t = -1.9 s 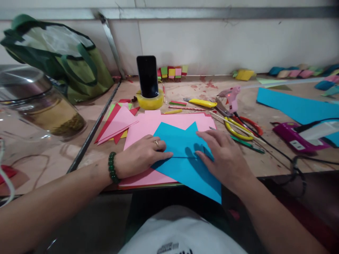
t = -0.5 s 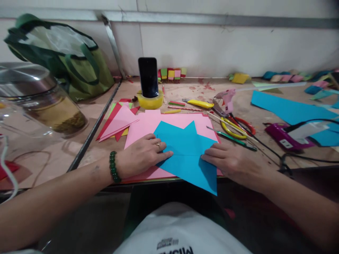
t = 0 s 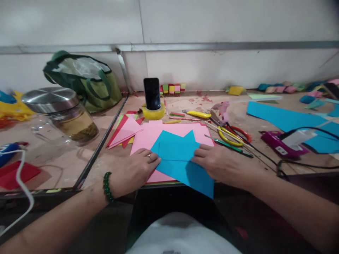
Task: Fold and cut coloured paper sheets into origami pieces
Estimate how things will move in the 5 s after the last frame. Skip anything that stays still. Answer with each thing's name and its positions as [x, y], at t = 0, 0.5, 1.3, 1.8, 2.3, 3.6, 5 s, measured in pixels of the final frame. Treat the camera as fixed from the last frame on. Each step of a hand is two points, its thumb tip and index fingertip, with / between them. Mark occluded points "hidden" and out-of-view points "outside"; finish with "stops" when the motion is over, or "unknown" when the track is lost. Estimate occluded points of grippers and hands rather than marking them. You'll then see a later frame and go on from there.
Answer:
large blue paper sheet: [184, 164] [181, 164] [188, 167] [188, 168] [192, 168] [193, 171] [191, 164]
green craft knife: [233, 148] [233, 148] [233, 148] [246, 145] [249, 174] [241, 183] [228, 176]
left hand: [154, 167]/[160, 164] [150, 167]/[161, 162] [165, 162]/[172, 156] [184, 163]/[180, 146] [199, 170]/[196, 158] [198, 168]/[206, 158] [190, 158]/[198, 148]
right hand: [195, 162]/[190, 166] [202, 168]/[200, 171] [236, 151]/[232, 150] [252, 152]/[246, 152] [246, 177]/[239, 173] [242, 186]/[235, 184] [232, 178]/[223, 175]

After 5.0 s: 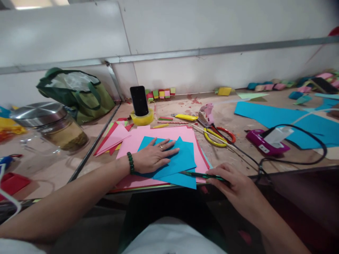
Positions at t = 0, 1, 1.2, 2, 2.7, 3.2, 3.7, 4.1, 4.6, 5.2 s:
large blue paper sheet: [175, 167] hidden hidden hidden [176, 166] [171, 164] [169, 166] [171, 163] [167, 166] [175, 168]
small blue paper rectangle: hidden hidden hidden hidden [175, 156] [162, 133] [160, 136] [151, 136] [158, 134] [158, 132]
green craft knife: [206, 176] [189, 179] [185, 178] [179, 183] [215, 151] [210, 154] [211, 161] stops
right hand: [210, 178]/[204, 176] [198, 178]/[193, 178] [196, 179]/[191, 179] [189, 182]/[184, 181] [220, 154]/[218, 148] [213, 157]/[211, 151] [186, 189]/[174, 164] [191, 175]/[178, 173] [191, 175]/[184, 176] [214, 158]/[210, 154]

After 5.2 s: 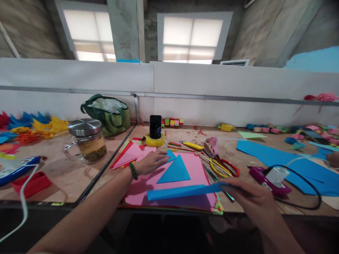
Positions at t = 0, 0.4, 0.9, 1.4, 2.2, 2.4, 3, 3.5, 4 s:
large blue paper sheet: [185, 190] [189, 158] [181, 179] [177, 171] [169, 185] [170, 185] [182, 191] [172, 189] [169, 185]
small blue paper rectangle: [169, 155] [161, 158] stops
left hand: [168, 160]/[173, 161] [169, 150]/[173, 152] [166, 157]/[168, 154] unknown
right hand: [221, 185]/[218, 181] [211, 142]/[214, 131] [195, 144]/[193, 132] [200, 149]/[198, 139] [196, 208]/[183, 208] [196, 208]/[182, 208] [212, 194]/[208, 187] [191, 173]/[192, 163] [198, 193]/[195, 197]

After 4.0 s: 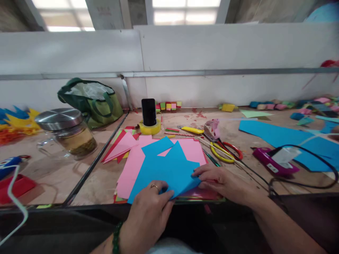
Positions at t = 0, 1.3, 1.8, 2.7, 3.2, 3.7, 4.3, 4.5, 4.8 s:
large blue paper sheet: [167, 175] [170, 187] [194, 217] [163, 179] [172, 170] [170, 172] [168, 195] [167, 213] [168, 221]
left hand: [172, 199]/[177, 194] [138, 209]/[150, 205] [164, 206]/[177, 200] [185, 204]/[192, 208] [167, 173]/[158, 182] [165, 170]/[155, 179] [163, 172]/[160, 156] [168, 181]/[167, 178] [170, 189]/[169, 185]
right hand: [199, 183]/[195, 187] [208, 151]/[205, 136] [222, 207]/[208, 198] [205, 211]/[198, 184] [187, 170]/[187, 166] [174, 166]/[181, 164] [176, 178]/[185, 180] [177, 190]/[186, 193] [180, 195]/[190, 196]

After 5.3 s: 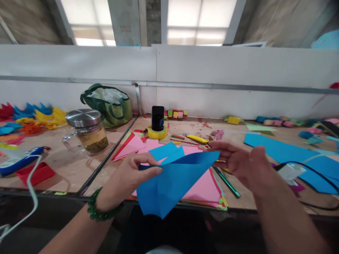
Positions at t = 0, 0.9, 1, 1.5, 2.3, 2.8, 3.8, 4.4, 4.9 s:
large blue paper sheet: [172, 182] [179, 196] [178, 194] [178, 192] [173, 198] [170, 203] [179, 206] [176, 202] [166, 172]
left hand: [165, 169]/[161, 174] [170, 181]/[163, 187] [170, 181]/[163, 187] [168, 181]/[160, 187] [168, 182]/[164, 186] [166, 182]/[159, 187] [169, 185]/[164, 185] [167, 185]/[162, 187] [168, 157]/[163, 158]
right hand: [236, 150]/[205, 149] [212, 164]/[210, 170] [212, 165]/[210, 170] [215, 167]/[214, 166] [215, 170]/[218, 169] [216, 176]/[228, 169] [204, 184]/[212, 164] [208, 180]/[217, 162] [199, 154]/[203, 145]

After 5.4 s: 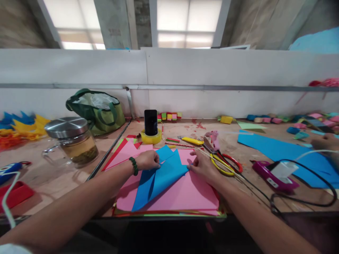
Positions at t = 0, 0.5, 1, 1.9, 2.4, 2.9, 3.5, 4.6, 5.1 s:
large blue paper sheet: [160, 178] [158, 182] [147, 192] [160, 179] [159, 180] [161, 178] [160, 181] [179, 159] [178, 152]
left hand: [159, 167]/[157, 167] [166, 168]/[179, 175] [182, 174]/[183, 176] [150, 219]/[162, 204] [139, 228]/[161, 207] [129, 229]/[156, 214] [141, 223]/[155, 218] [162, 157]/[165, 157] [159, 160]/[159, 162]
right hand: [189, 165]/[189, 156] [188, 166]/[191, 154] [188, 166]/[191, 155] [185, 166]/[185, 157] [182, 173]/[185, 171] [187, 168]/[186, 166] [174, 169]/[175, 161] [179, 144]/[186, 149] [181, 140]/[187, 147]

